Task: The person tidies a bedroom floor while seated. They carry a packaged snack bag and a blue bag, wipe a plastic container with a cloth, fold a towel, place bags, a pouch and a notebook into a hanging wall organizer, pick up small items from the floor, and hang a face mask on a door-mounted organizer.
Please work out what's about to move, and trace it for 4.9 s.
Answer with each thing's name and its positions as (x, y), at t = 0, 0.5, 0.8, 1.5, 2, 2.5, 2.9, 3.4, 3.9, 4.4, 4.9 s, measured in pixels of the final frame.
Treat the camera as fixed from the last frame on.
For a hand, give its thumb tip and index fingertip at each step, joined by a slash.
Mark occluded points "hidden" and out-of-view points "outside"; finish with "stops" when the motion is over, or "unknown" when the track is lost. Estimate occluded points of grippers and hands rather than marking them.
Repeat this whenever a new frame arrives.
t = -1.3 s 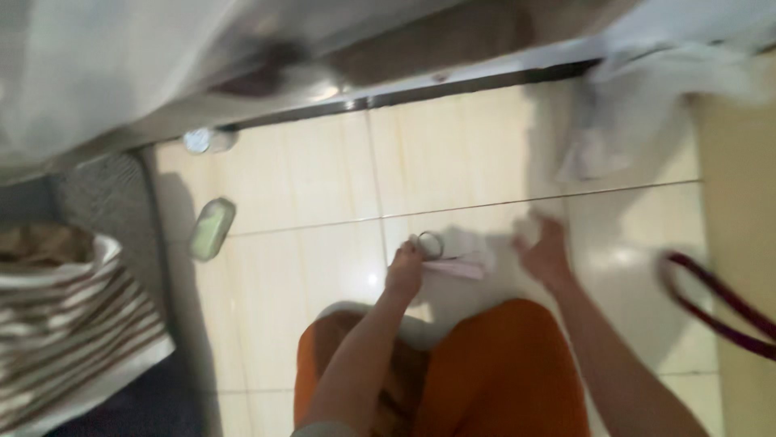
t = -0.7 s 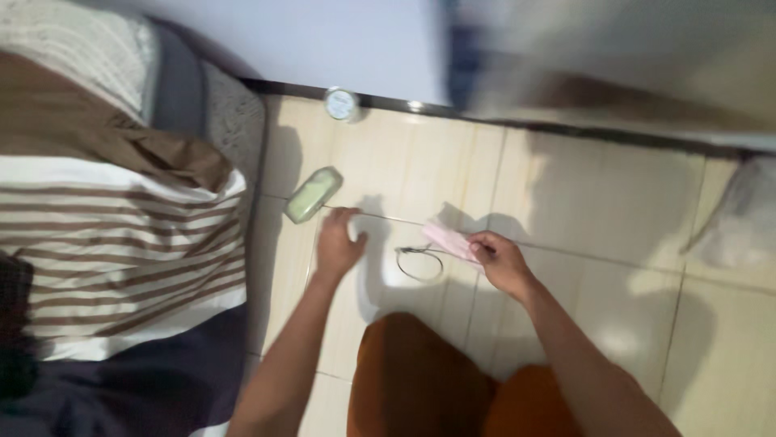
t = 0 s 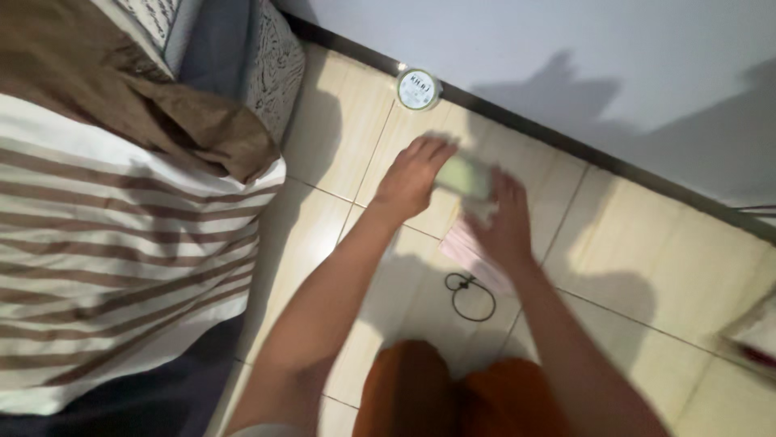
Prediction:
pink face mask: (473, 255) (473, 255) (473, 255) (491, 279) outside hidden hidden hidden hidden hidden hidden
green glasses case: (463, 176) (457, 125) (467, 116) (467, 116) (467, 116) (467, 116) (467, 116) hidden hidden hidden hidden
black looped cord: (470, 297) (470, 297) (470, 297) (470, 297) outside hidden hidden hidden hidden hidden hidden
left hand: (426, 176)/(465, 132) (410, 206)/(385, 168) (421, 118)/(384, 77) (476, 250)/(468, 197) outside unknown
right hand: (456, 205)/(492, 152) (470, 157)/(499, 115) (478, 214)/(505, 177) (505, 311)/(501, 295) outside unknown

